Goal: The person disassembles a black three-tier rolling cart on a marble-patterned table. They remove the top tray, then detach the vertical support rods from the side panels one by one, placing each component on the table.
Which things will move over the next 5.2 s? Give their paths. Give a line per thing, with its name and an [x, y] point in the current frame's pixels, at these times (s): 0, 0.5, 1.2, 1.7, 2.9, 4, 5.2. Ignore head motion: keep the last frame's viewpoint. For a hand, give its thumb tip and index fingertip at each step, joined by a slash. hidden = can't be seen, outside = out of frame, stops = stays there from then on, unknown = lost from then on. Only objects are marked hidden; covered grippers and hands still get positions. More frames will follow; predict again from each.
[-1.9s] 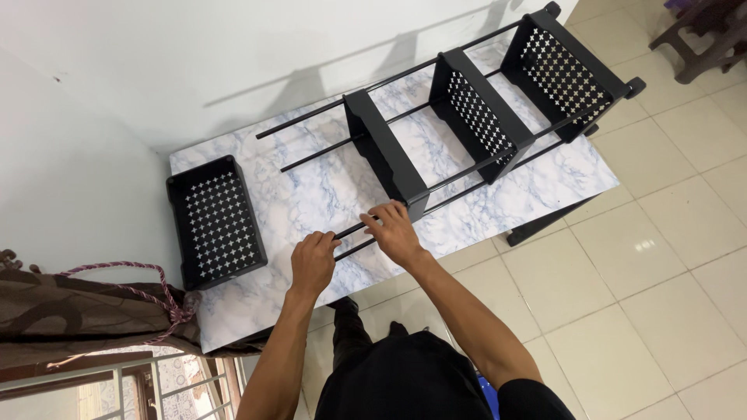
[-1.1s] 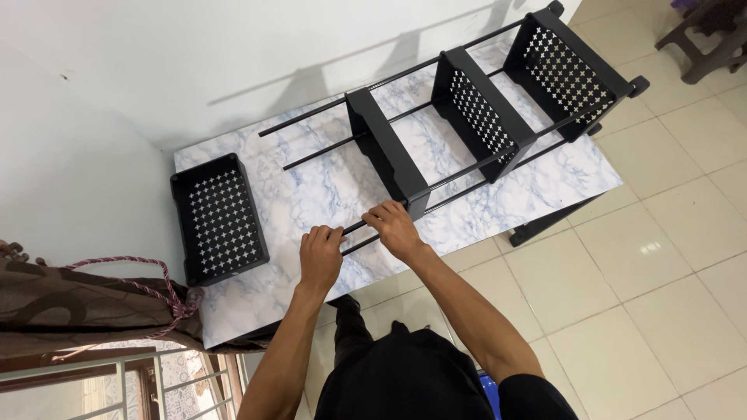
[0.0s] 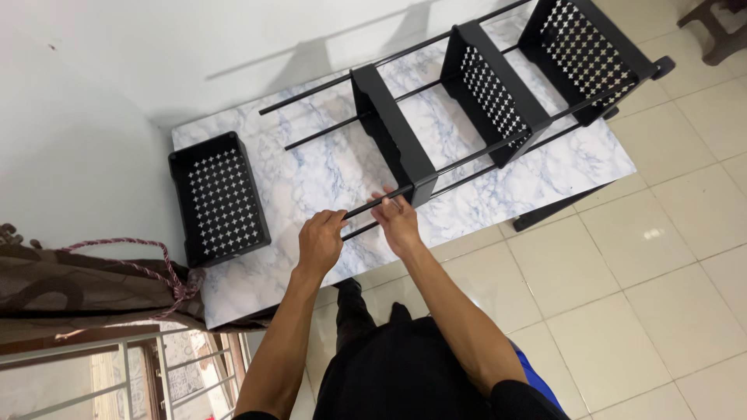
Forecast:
left hand: [344, 221]/[345, 213] [351, 221]/[347, 211] [352, 222]/[350, 209] [341, 225]/[350, 209] [352, 216]/[347, 208] [327, 218]/[334, 223] [334, 221]/[332, 217]
right hand: [386, 199]/[386, 190] [389, 196]/[390, 195] [392, 193]/[393, 196] [391, 195]/[391, 194] [382, 203]/[378, 196] [389, 204]/[376, 199] [379, 206]/[367, 199]

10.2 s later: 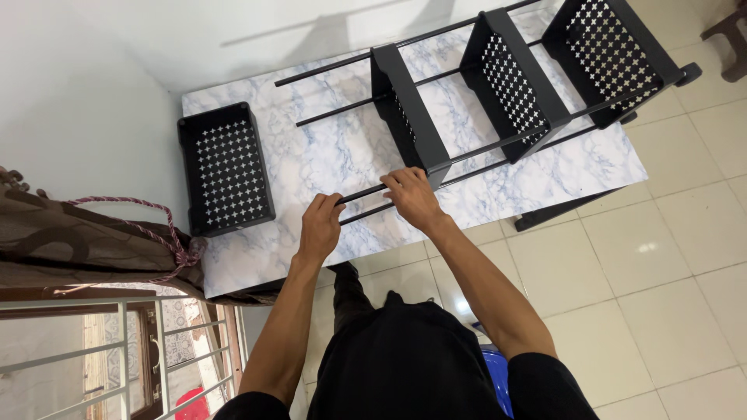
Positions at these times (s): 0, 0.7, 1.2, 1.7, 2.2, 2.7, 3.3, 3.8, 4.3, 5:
black support rod: [377, 188] [380, 189] [384, 190] [384, 191] [386, 195] [385, 192] [386, 196] [373, 195] [320, 199] [219, 198]
left hand: [343, 206]/[341, 198] [345, 207]/[341, 197] [347, 206]/[344, 201] [343, 205]/[342, 208] [344, 200]/[338, 223] [348, 208]/[344, 211] [343, 203]/[335, 230] [336, 228]/[341, 228] [309, 258]/[312, 241] [226, 254]/[224, 243]
right hand: [389, 192]/[386, 183] [395, 191]/[393, 186] [402, 182]/[402, 182] [403, 180]/[404, 185] [399, 180]/[408, 191] [404, 179]/[402, 181] [398, 179]/[404, 193] [380, 186]/[380, 192] [326, 211]/[323, 205] [247, 224]/[244, 219]

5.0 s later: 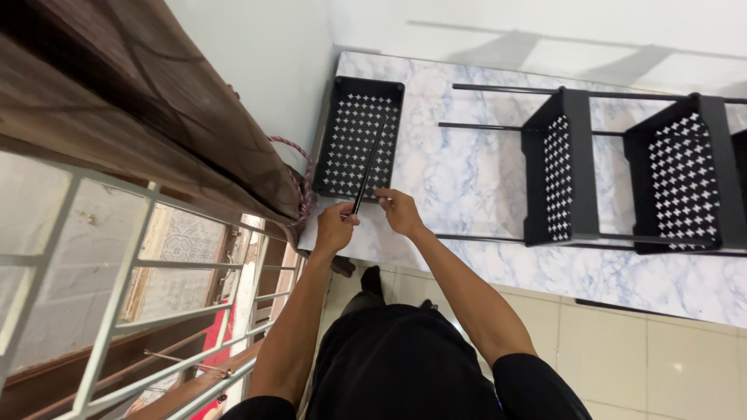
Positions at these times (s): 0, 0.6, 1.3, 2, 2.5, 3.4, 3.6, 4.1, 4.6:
black three-tier rolling cart: [683, 175] [683, 175] [683, 175] [683, 175] [683, 175] [683, 175] [683, 175] [683, 175] [639, 164]
black support rod: [370, 166] [350, 159] [343, 169] [339, 165] [335, 159] [355, 173] stops
black perforated tray: [360, 140] [360, 148] [370, 172] stops
left hand: [354, 217]/[355, 207] [338, 201]/[339, 194] [336, 204]/[333, 201] [336, 206]/[338, 207] [333, 204]/[333, 204] [440, 210]/[438, 204] [483, 227]/[480, 220] [527, 227]/[522, 214] [572, 179]/[554, 178]
right hand: [381, 199]/[377, 192] [376, 202]/[380, 204] [351, 192]/[347, 184] [339, 189]/[336, 190] [337, 177]/[334, 192] [497, 217]/[488, 226] [534, 234]/[530, 243] [606, 230]/[602, 240] [662, 191]/[688, 185]

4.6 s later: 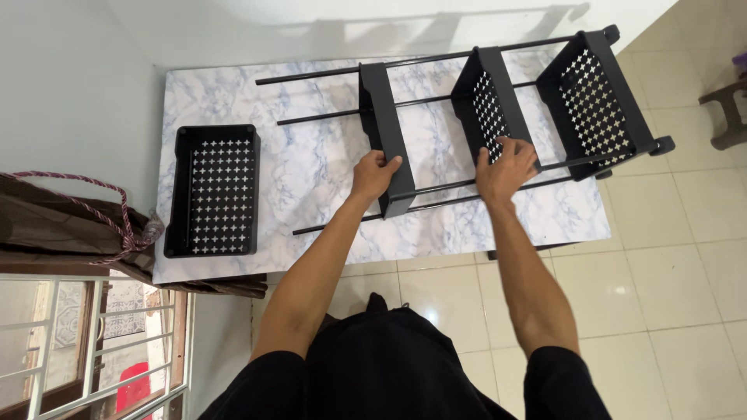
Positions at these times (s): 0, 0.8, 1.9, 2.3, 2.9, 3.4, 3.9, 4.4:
black three-tier rolling cart: [495, 117] [498, 118] [506, 112] [507, 114] [515, 124] [521, 129] [526, 135] [510, 144]
black support rod: [308, 76] [307, 65] [290, 59] [288, 75] [293, 140] [309, 173] [321, 187] [307, 187]
left hand: [398, 157]/[388, 158] [399, 159]/[392, 148] [381, 174]/[373, 162] [379, 183]/[371, 173] [384, 200]/[377, 182] [392, 212]/[390, 195] [391, 216]/[389, 209] [308, 227]/[308, 224]
right hand: [482, 149]/[500, 138] [509, 151]/[539, 136] [483, 170]/[518, 162] [478, 176]/[518, 170] [486, 181]/[517, 174] [491, 183]/[516, 172] [486, 187]/[524, 187] [390, 218]/[386, 224]

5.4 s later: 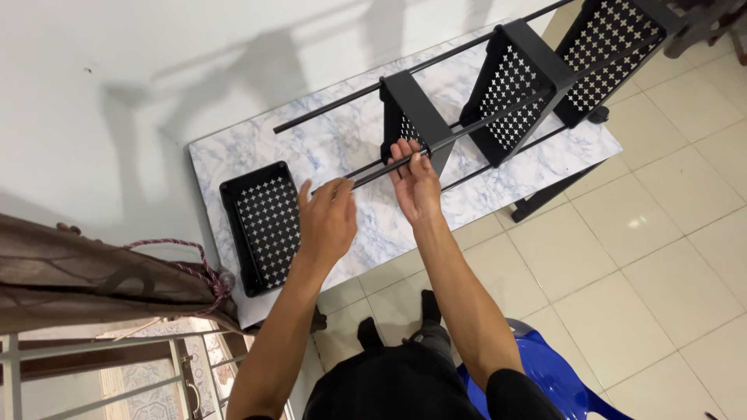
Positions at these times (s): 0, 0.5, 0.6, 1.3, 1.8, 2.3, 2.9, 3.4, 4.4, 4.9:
left hand: [349, 198]/[350, 182] [358, 187]/[360, 172] [357, 188]/[360, 173] [362, 183]/[353, 181] [355, 179]/[352, 181] [366, 177]/[358, 178] [366, 180]/[358, 173] [365, 177]/[359, 176] [362, 177]/[359, 177] [369, 179]/[363, 175]
right hand: [419, 154]/[412, 145] [413, 151]/[409, 146] [412, 151]/[409, 147] [410, 147]/[408, 154] [401, 153]/[403, 146] [404, 148]/[403, 149] [399, 151]/[398, 151] [398, 154]/[395, 147] [402, 153]/[406, 141] [404, 151]/[408, 144]

